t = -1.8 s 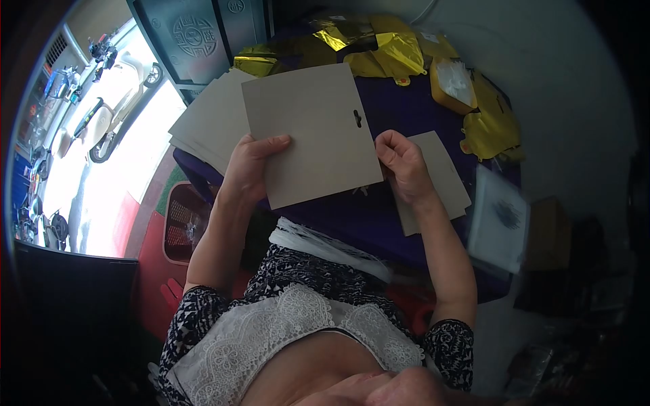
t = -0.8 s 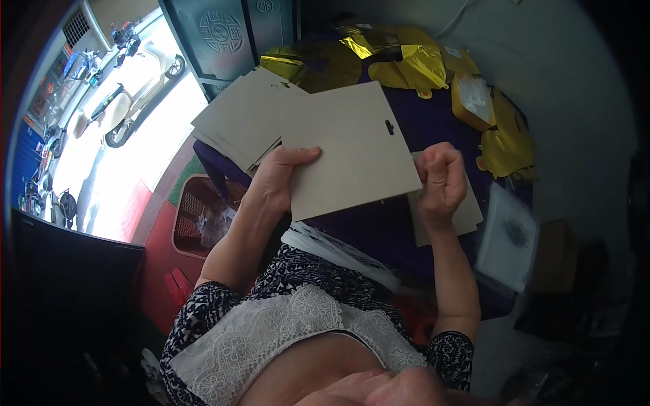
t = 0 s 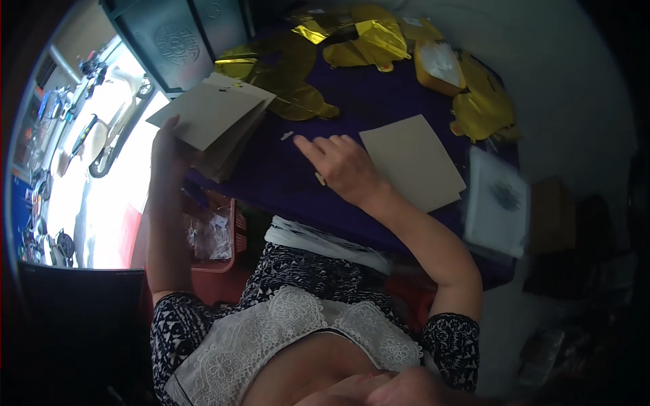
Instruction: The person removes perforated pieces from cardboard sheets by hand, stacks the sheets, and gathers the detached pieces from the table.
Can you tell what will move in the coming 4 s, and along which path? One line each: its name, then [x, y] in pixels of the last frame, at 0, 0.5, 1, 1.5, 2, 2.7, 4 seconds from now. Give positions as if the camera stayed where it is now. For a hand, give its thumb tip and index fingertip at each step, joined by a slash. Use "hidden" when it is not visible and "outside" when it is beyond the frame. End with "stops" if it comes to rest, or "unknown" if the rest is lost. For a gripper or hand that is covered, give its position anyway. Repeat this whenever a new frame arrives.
left hand: [178, 115]/[188, 117] [167, 127]/[168, 151] [307, 154]/[307, 149] [367, 206]/[383, 187] [366, 208]/[383, 187] [368, 201]/[377, 190] [370, 213]/[389, 197]
right hand: [322, 158]/[304, 140] [324, 159]/[301, 138] [409, 136]/[404, 131] [444, 161]/[452, 146] [407, 182]/[431, 164] [395, 200]/[418, 175] [452, 164]/[457, 164]

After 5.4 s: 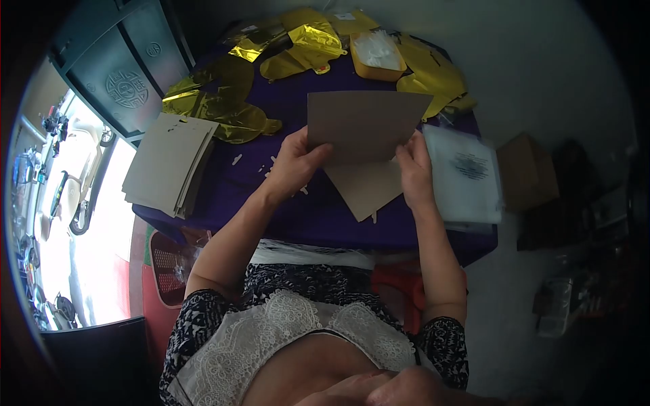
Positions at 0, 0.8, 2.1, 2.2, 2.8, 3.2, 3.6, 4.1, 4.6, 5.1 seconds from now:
grey cardboard sheets: [365, 127] [289, 138] [245, 133] [246, 133] [245, 142] [247, 158] [248, 157] [256, 163] [245, 150] [263, 150]
left hand: [332, 146]/[339, 133] [247, 142]/[256, 127] [211, 144]/[219, 132] [212, 144]/[219, 133] [213, 149]/[217, 140] [209, 163]/[217, 151] [211, 164]/[218, 152] [219, 166]/[225, 156] [214, 160]/[218, 151] [225, 168]/[232, 154]
right hand: [400, 146]/[398, 124] [350, 127]/[349, 133] [303, 145]/[302, 152] [303, 146]/[303, 152] [308, 154]/[309, 156] [322, 137]/[326, 138] [302, 149]/[303, 151] [300, 149]/[306, 150] [305, 146]/[307, 143] [301, 152]/[290, 144]

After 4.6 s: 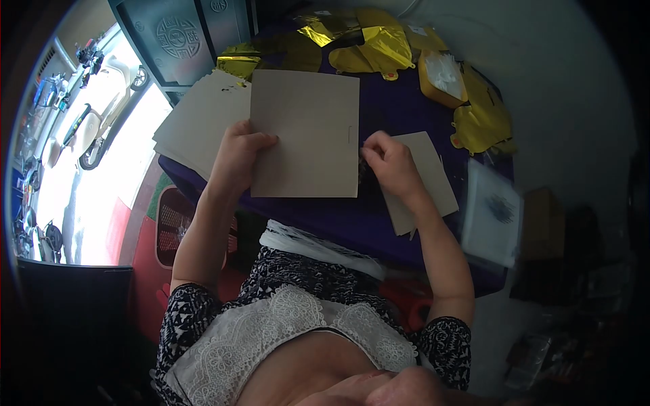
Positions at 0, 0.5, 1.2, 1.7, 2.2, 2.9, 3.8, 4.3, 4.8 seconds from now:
grey cardboard sheets: [305, 134] [326, 140] [316, 154] [273, 126] [221, 110] [217, 123] stops
left hand: [273, 135]/[278, 126] [290, 148]/[299, 135] [277, 154]/[290, 142] [243, 132]/[247, 122] [190, 123]/[190, 117] [377, 236]/[395, 221] [397, 229]/[402, 225] [301, 143]/[302, 142] [324, 154]/[329, 144]
right hand: [368, 148]/[369, 146] [368, 154]/[357, 142] [377, 137]/[362, 141] [352, 160]/[349, 138] [451, 167]/[449, 156] [446, 158]/[448, 160] [444, 157]/[446, 153] [442, 162]/[447, 161] [452, 157]/[453, 161]

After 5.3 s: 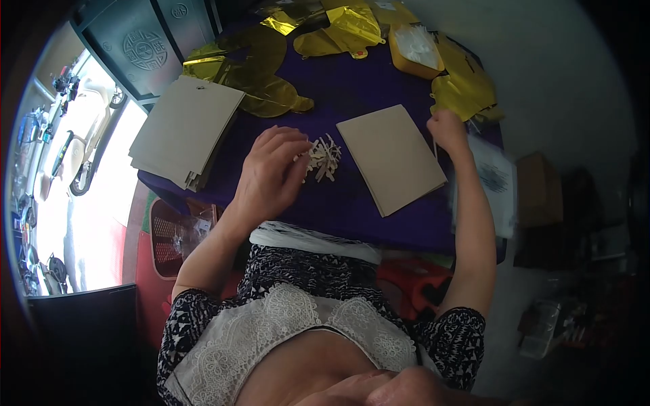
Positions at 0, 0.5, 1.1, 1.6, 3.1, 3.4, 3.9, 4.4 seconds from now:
grey cardboard sheets: [390, 158] [390, 158] [366, 151] [376, 150] stops
thin cardboard strip: [436, 149] [449, 133] [474, 102] [482, 136] [482, 195] [437, 169] [452, 131] [377, 182]
left hand: [303, 158]/[309, 147] [204, 397]/[240, 378] outside/[227, 363] [240, 402]/[226, 370] [379, 201]/[401, 165] [377, 201]/[400, 166] [383, 200]/[404, 168] [374, 188]/[374, 193]
right hand: [432, 122]/[434, 121] [414, 86]/[419, 87] [497, 78]/[494, 81] [510, 117]/[506, 119] [467, 149]/[467, 142] [446, 171]/[444, 168] [456, 134]/[456, 138] [396, 132]/[393, 136]

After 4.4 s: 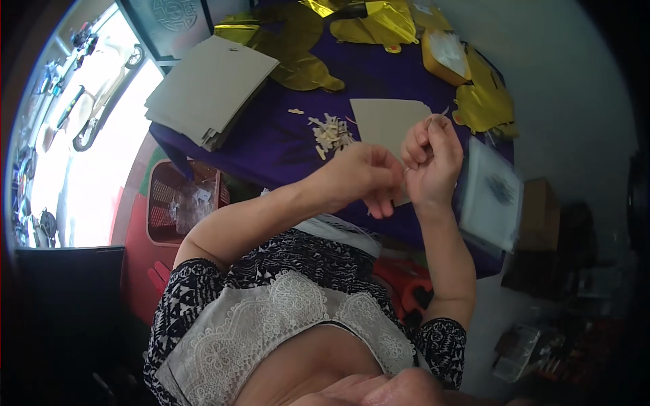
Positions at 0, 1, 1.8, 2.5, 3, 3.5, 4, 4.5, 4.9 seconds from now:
grey cardboard sheets: [388, 130] [388, 130] [388, 130] [409, 144] [411, 143] [408, 143] [412, 144] [410, 141] [447, 121]
thin cardboard strip: [406, 168] [202, 206] hidden hidden hidden hidden hidden hidden hidden
left hand: [403, 175]/[400, 180] [195, 195]/[198, 196] [210, 217]/[205, 221] [362, 160]/[361, 165] [381, 133]/[372, 149] [372, 140]/[371, 151] [384, 131]/[377, 148] [393, 134]/[389, 141] [420, 113]/[421, 105]
right hand: [433, 123]/[430, 127] [377, 182]/[369, 182] [388, 184]/[405, 163] [389, 170]/[400, 171] [392, 170]/[404, 173] [380, 173]/[399, 171] [387, 172]/[399, 170] [401, 166]/[418, 156] [510, 133]/[490, 117]

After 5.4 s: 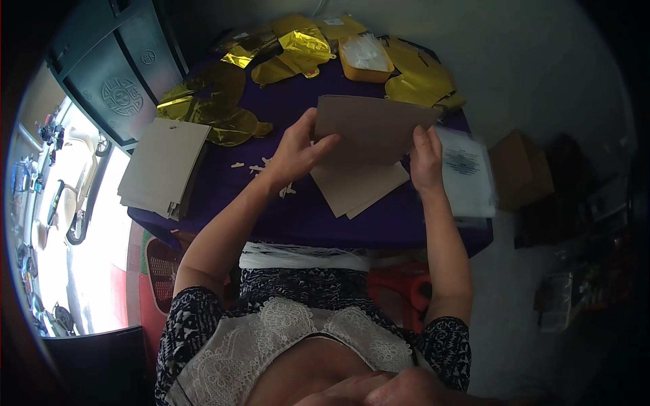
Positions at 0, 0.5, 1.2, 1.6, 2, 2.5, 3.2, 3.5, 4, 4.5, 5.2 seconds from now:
grey cardboard sheets: [374, 132] [362, 126] [275, 142] [247, 157] [243, 159] [228, 145] [228, 142] [233, 143] [221, 139] [235, 149] [246, 146]
left hand: [337, 136]/[333, 122] [337, 133]/[339, 124] [244, 134]/[252, 125] [217, 148]/[224, 143] [218, 150]/[224, 148] [198, 145]/[204, 138] [202, 140]/[207, 135] [206, 139]/[213, 135] [191, 139]/[196, 136] [205, 148]/[211, 142] [217, 151]/[221, 141]
right hand: [420, 124]/[405, 110] [405, 119]/[390, 107] [331, 130]/[330, 135] [299, 141]/[310, 144] [294, 138]/[299, 141] [293, 148]/[297, 151] [284, 154]/[294, 158] [286, 149]/[294, 151] [293, 162]/[291, 164] [278, 145]/[265, 141] [285, 144]/[276, 140]

